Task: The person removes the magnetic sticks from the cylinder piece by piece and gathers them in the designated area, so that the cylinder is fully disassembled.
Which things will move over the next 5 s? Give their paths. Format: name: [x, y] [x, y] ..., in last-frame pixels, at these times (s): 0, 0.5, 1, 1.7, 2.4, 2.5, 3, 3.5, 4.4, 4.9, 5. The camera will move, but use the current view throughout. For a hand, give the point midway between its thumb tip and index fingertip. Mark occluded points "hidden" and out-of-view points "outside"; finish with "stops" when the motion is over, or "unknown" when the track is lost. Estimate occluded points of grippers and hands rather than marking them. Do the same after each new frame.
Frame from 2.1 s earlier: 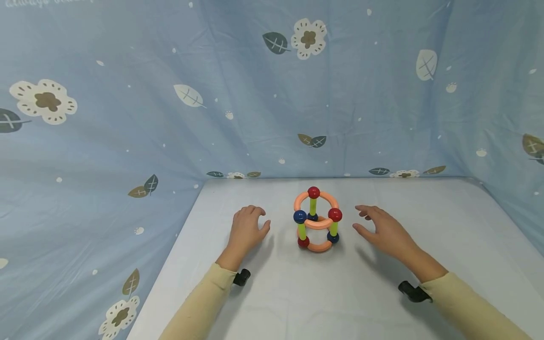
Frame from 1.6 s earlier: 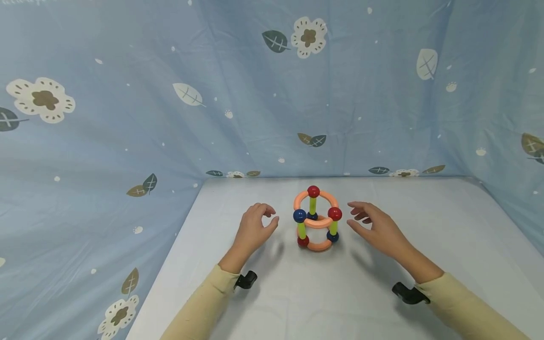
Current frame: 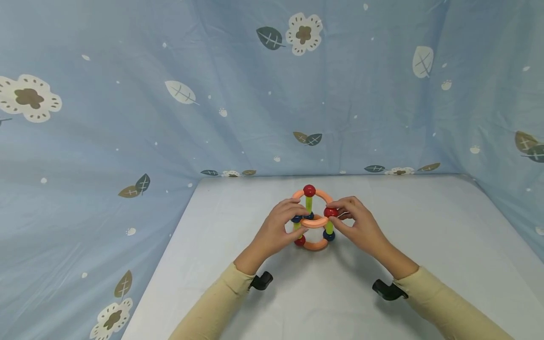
curved orange magnetic stick: [314, 223] [316, 224] [315, 224] [303, 228] [303, 229] [303, 229] [303, 229] [303, 229] [303, 229] [311, 230] [314, 229]
left hand: [308, 223] [311, 228] [310, 228] [308, 230] [308, 222] [306, 219] [292, 216] [287, 229] [296, 242] [302, 244] [304, 244]
right hand: [327, 215] [328, 215] [328, 216] [327, 216] [331, 214] [332, 216] [335, 228] [335, 236] [332, 238] [331, 224] [331, 222]

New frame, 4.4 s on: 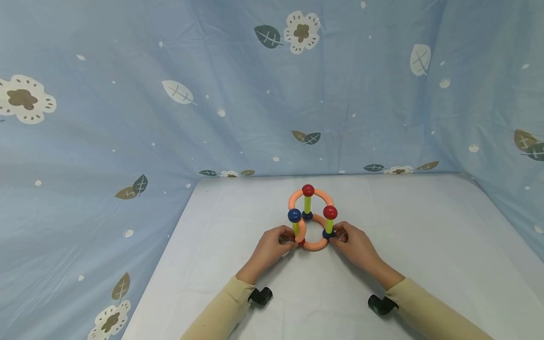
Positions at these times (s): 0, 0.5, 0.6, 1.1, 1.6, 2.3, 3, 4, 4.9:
curved orange magnetic stick: [302, 230] [311, 230] [313, 229] [319, 225] [319, 226] [319, 226] [319, 225] [321, 223] [352, 225]
blue magnetic ball: [294, 215] [301, 217] [302, 217] [307, 216] stops
straight lime-green magnetic stick: [296, 229] [303, 231] [305, 231] [309, 230] stops
left hand: [295, 242] [302, 244] [303, 245] [306, 242] [303, 240] [287, 225] [299, 216] [308, 218] [307, 218]
right hand: [332, 237] [330, 224] [330, 222] [328, 216] [331, 217] [327, 221] [314, 222] [315, 222] [350, 229]

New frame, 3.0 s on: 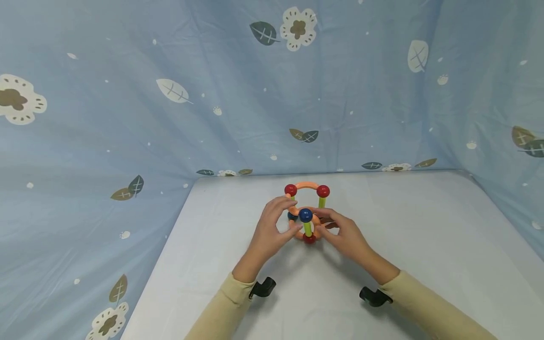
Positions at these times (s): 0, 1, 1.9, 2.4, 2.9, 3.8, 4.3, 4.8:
curved orange magnetic stick: [317, 224] [319, 222] [351, 224] [370, 221] [379, 219] [380, 219] [382, 220] [385, 221]
right hand: [312, 221] [314, 221] [349, 227] [368, 222] [376, 218] [375, 215] [366, 217] [349, 220]

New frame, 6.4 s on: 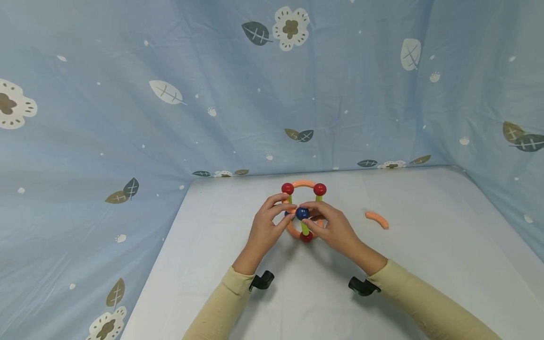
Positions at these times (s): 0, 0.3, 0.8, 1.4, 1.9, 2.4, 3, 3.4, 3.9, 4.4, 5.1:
blue magnetic ball: [303, 213] [303, 216] [304, 215] [304, 214] [305, 214] [306, 214] [306, 214] [314, 213] [337, 210] [350, 198] [351, 198]
left hand: [294, 214] [294, 212] [293, 214] [290, 218] [297, 226] [304, 229] stops
right hand: [301, 217] [301, 219] [303, 218] [303, 217] [303, 216] [304, 216] [305, 216] [312, 215] [335, 211] [349, 198] [350, 197]

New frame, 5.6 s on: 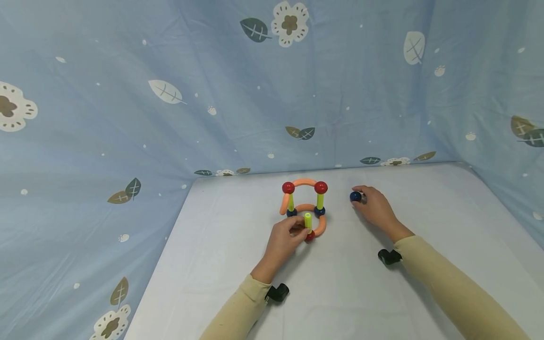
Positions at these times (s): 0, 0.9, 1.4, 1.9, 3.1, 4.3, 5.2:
straight lime-green magnetic stick: [308, 222] [308, 222] [307, 222] [308, 222] [294, 227] [257, 222] [254, 225]
left hand: [308, 229] [308, 229] [308, 228] [307, 228] [292, 233] [253, 227] [252, 226]
right hand: [354, 197] [344, 212] [323, 229] [310, 235] stops

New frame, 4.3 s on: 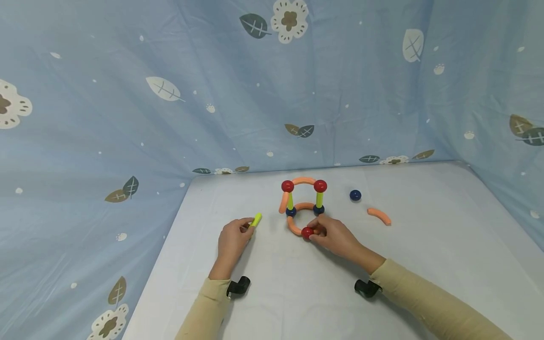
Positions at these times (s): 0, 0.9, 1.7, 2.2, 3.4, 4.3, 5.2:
left hand: [252, 225] [251, 225] [261, 219] [281, 220] [287, 227] [286, 223] [293, 233]
right hand: [308, 235] [310, 234] [322, 228] [320, 224] [319, 215] [320, 232] [324, 217]

